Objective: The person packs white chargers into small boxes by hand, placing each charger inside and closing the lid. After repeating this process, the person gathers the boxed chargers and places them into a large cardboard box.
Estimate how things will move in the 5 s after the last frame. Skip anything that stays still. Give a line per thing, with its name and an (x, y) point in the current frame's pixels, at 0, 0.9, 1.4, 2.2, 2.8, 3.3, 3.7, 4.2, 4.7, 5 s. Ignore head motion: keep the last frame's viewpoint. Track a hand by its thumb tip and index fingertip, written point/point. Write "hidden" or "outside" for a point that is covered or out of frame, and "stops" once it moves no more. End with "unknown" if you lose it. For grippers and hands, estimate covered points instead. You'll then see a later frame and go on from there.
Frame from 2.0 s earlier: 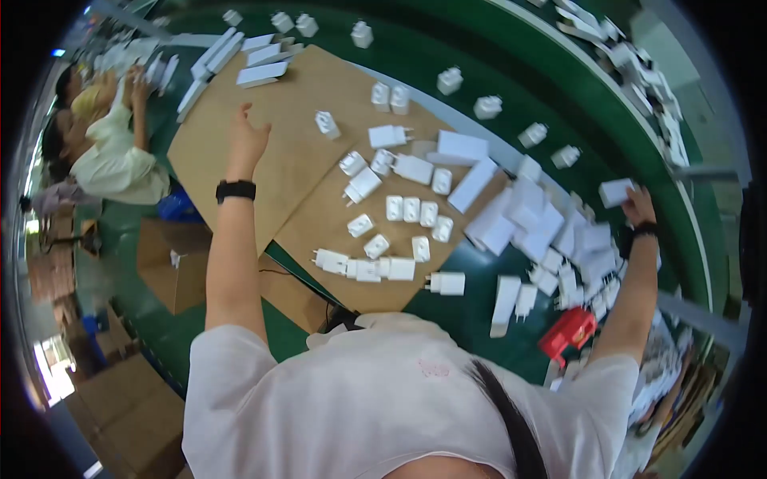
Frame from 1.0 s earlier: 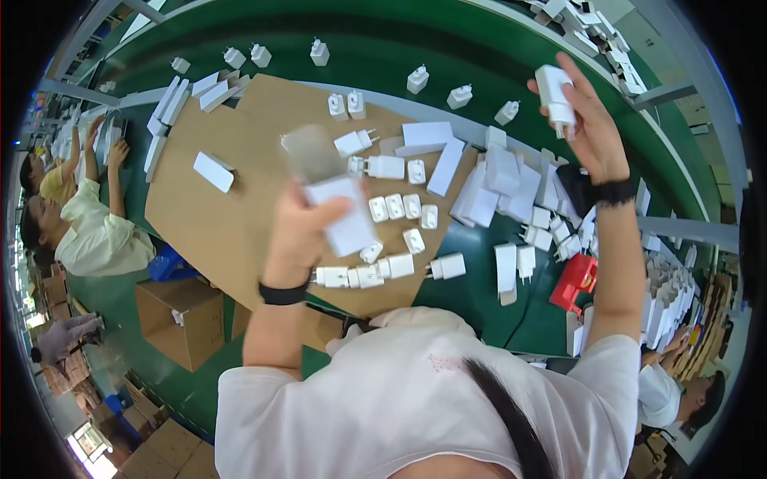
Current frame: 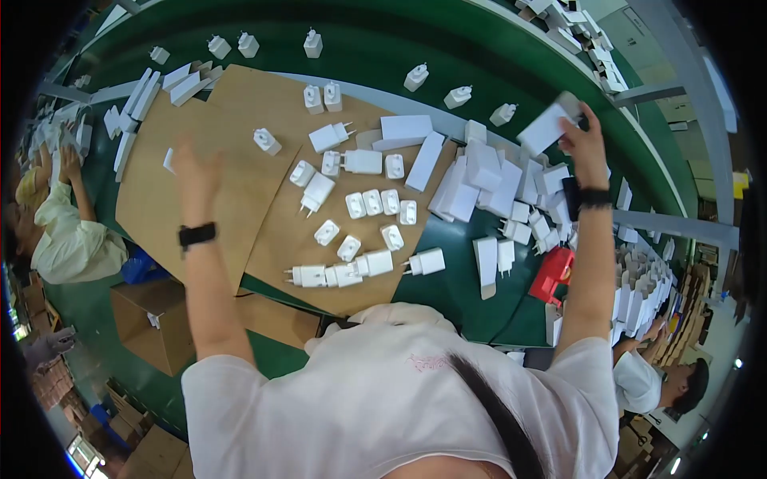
small white box: (546, 128) (570, 148) (584, 161) (584, 161) hidden hidden hidden hidden hidden hidden
small white box: (171, 159) (314, 185) (371, 270) (368, 230) (512, 130) (560, 131) (567, 140) (589, 169) stops
small white box: hidden (185, 91) (185, 91) (185, 91) (185, 91) (197, 79) (191, 87) (415, 199) (437, 223) (425, 222)
white charger: (503, 114) (484, 109) (462, 208) (453, 188) hidden hidden hidden hidden hidden hidden
white charger: (458, 97) (458, 97) (458, 97) (458, 97) (458, 97) (458, 97) (523, 100) (485, 188) (455, 230) (427, 220)
left hand: (225, 152)/(198, 131) (338, 203)/(334, 149) (418, 263)/(375, 207) (417, 254)/(378, 193) (301, 134)/(266, 92) (189, 86)/(192, 71) (220, 94)/(187, 75) (439, 215)/(394, 166) (446, 238)/(424, 191) (461, 213)/(419, 153)
right hand: (562, 123)/(576, 108) (514, 108)/(501, 75) (489, 244)/(502, 229) (477, 206)/(475, 197) (533, 132)/(551, 106) (565, 106)/(575, 103) (529, 114)/(527, 111) (484, 193)/(516, 160) (455, 247)/(463, 219) (441, 251)/(457, 173)

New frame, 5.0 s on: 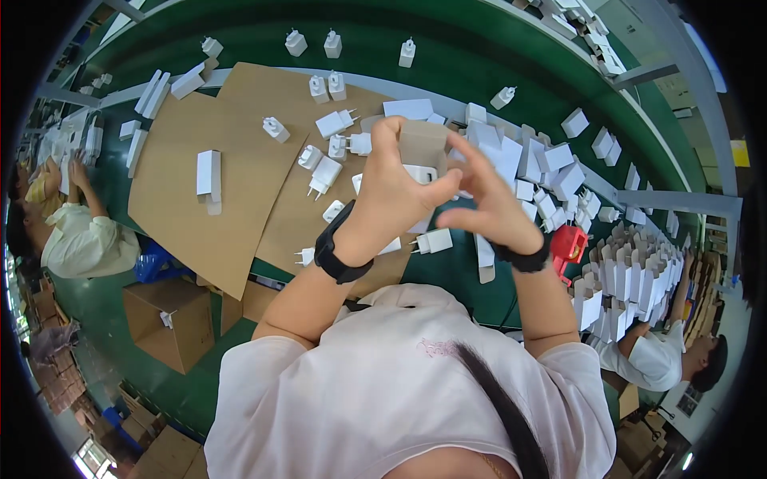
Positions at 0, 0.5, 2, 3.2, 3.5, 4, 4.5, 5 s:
small white box: (421, 186) (567, 131) (601, 185) hidden hidden hidden hidden hidden
small white box: (209, 175) (209, 175) (209, 175) (213, 185) (231, 159) (432, 222) (443, 241) (429, 199)
small white box: (187, 81) (201, 68) (425, 218) hidden hidden (571, 148) stops
white charger: (503, 97) (503, 97) (468, 158) hidden hidden hidden hidden hidden
white charger: (407, 53) (407, 53) (407, 53) (407, 53) (473, 39) (525, 204) (494, 226) (451, 183)
left hand: (455, 175)/(411, 125) (195, 93)/(195, 72) (448, 228)/(428, 172) (202, 180)/(219, 166) (251, 172)/(223, 149) (452, 244)/(414, 206) (460, 264)/(429, 227) (449, 221)/(417, 189)
right hand: (439, 214)/(448, 140) (570, 117)/(568, 116) (489, 205)/(514, 180) (477, 52)/(490, 50) (487, 43)/(485, 33) (506, 227)/(560, 190) (503, 242)/(527, 217) (458, 211)/(468, 183)

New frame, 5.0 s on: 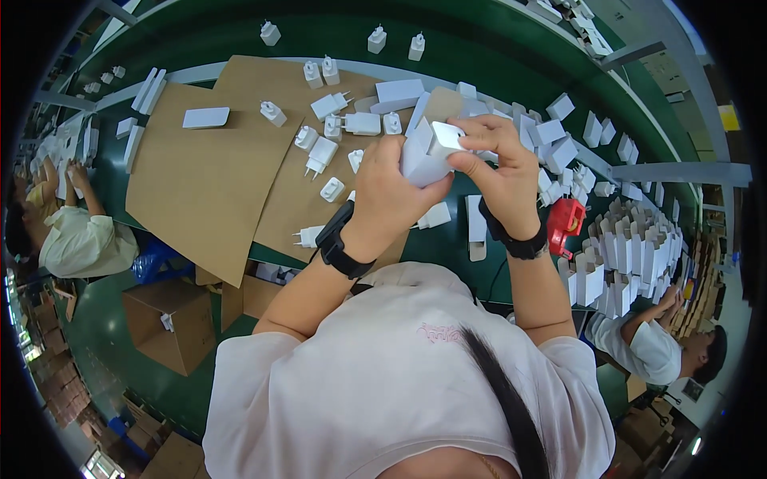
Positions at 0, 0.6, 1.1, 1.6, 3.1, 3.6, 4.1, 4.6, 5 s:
small white box: (425, 158) (533, 71) (531, 73) hidden hidden hidden hidden hidden hidden
small white box: (206, 117) (217, 112) (243, 99) (378, 205) (414, 247) (530, 82) stops
small white box: hidden hidden hidden (188, 110) (188, 110) (209, 110) (204, 135) (389, 268) (451, 286)
white charger: (416, 47) (416, 47) (423, 36) (309, 75) hidden hidden hidden hidden hidden
white charger: (376, 41) (376, 41) (376, 41) (376, 41) (376, 41) (376, 41) (437, 39) (625, 289) (572, 351)
left hand: (446, 180)/(414, 149) (209, 114)/(213, 85) (247, 94)/(232, 72) (351, 193)/(374, 139) (422, 243)/(415, 195) (192, 115)/(200, 88) (193, 126)/(201, 119) (364, 217)/(395, 204) (448, 280)/(444, 235)
right hand: (455, 165)/(463, 136) (545, 63)/(549, 59) (432, 42)/(441, 57) (520, 105)/(483, 40) (438, 233)/(427, 215) (541, 72)/(543, 58) (442, 52)/(448, 58) (633, 182)/(608, 135) (550, 249)/(567, 205)

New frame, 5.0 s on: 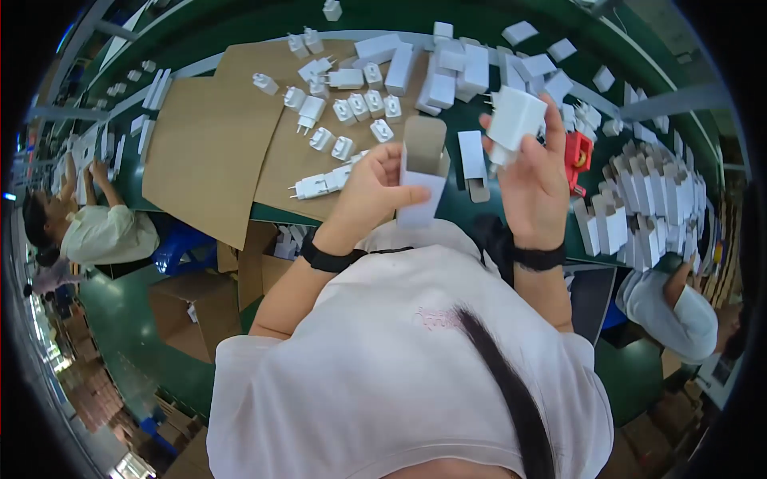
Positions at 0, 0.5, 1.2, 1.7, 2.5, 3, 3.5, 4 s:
small white box: (422, 188) (415, 183) (434, 35) hidden hidden (525, 17) stops
small white box: hidden hidden (195, 84) (195, 84) (228, 122) (432, 100) (439, 115) (430, 94)
white charger: (513, 122) (431, 143) hidden hidden hidden hidden hidden hidden
white charger: (332, 10) (332, 10) (332, 10) (332, 10) outside (486, 31) (497, 61) hidden
left hand: (428, 196)/(422, 152) (430, 190)/(416, 146) (357, 80)/(337, 51) (196, 118)/(186, 101) (236, 114)/(227, 111) (444, 125)/(422, 77) (452, 142)/(433, 97) (440, 110)/(428, 77)
right hand: (530, 137)/(544, 95) (454, 162)/(464, 140) (442, 31)/(443, 10) outside outside (493, 47)/(518, 15) (493, 88)/(529, 56) (452, 103)/(436, 62)

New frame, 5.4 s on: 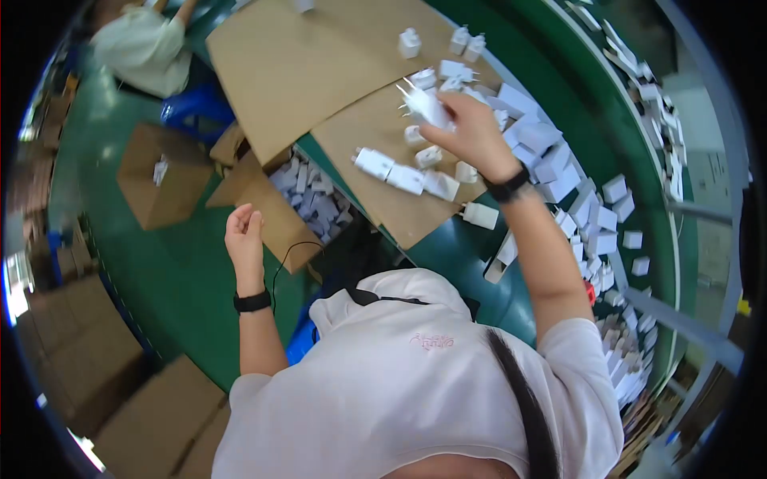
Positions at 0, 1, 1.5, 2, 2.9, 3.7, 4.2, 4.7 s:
bunch of small white boxes: hidden hidden hidden (302, 196) (316, 206) (312, 208) (285, 203) (300, 43)
left hand: (256, 213)/(250, 206) (304, 211)/(306, 207) (304, 238)/(283, 235) (285, 213)/(277, 211) (292, 211)/(300, 212) (293, 208)/(298, 206) (249, 208)/(259, 204) (231, 22)/(244, 26)
right hand: (431, 126)/(440, 102) (316, 222)/(320, 206) (339, 178)/(349, 170) (337, 187)/(349, 183) (327, 179)/(338, 173) (308, 190)/(310, 191) (265, 183)/(274, 183) (320, 8)/(321, 4)

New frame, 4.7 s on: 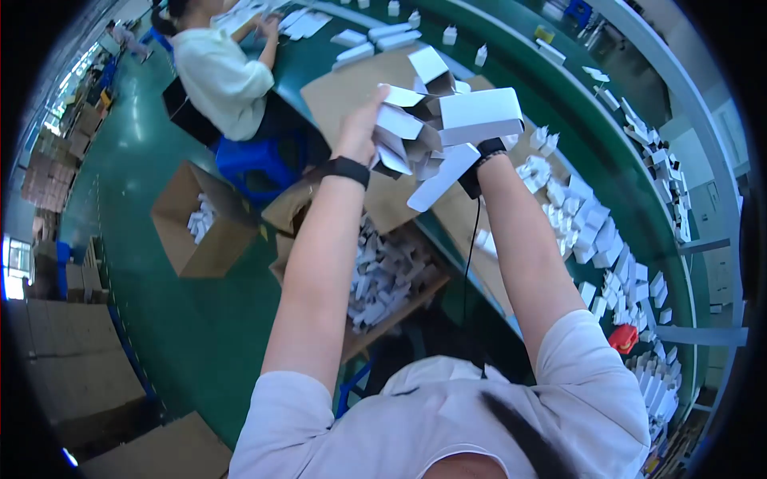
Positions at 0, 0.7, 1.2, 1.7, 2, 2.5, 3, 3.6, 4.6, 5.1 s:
bunch of small white boxes: hidden hidden hidden (330, 271) (336, 275) (345, 273) (357, 287) (283, 243) (419, 159) (419, 159)
small white box: hidden hidden hidden hidden hidden hidden hidden hidden (578, 113) (649, 207)
left hand: (386, 86)/(388, 94) (434, 171)/(402, 155) (355, 241)/(338, 227) (310, 275)/(300, 282) (320, 259)/(315, 263) (313, 258)/(318, 260) (323, 280)/(334, 278) (228, 238)/(252, 232) (371, 77)/(372, 83) (344, 92)/(339, 96)
right hand: (457, 98)/(451, 93) (548, 196)/(546, 174) unknown

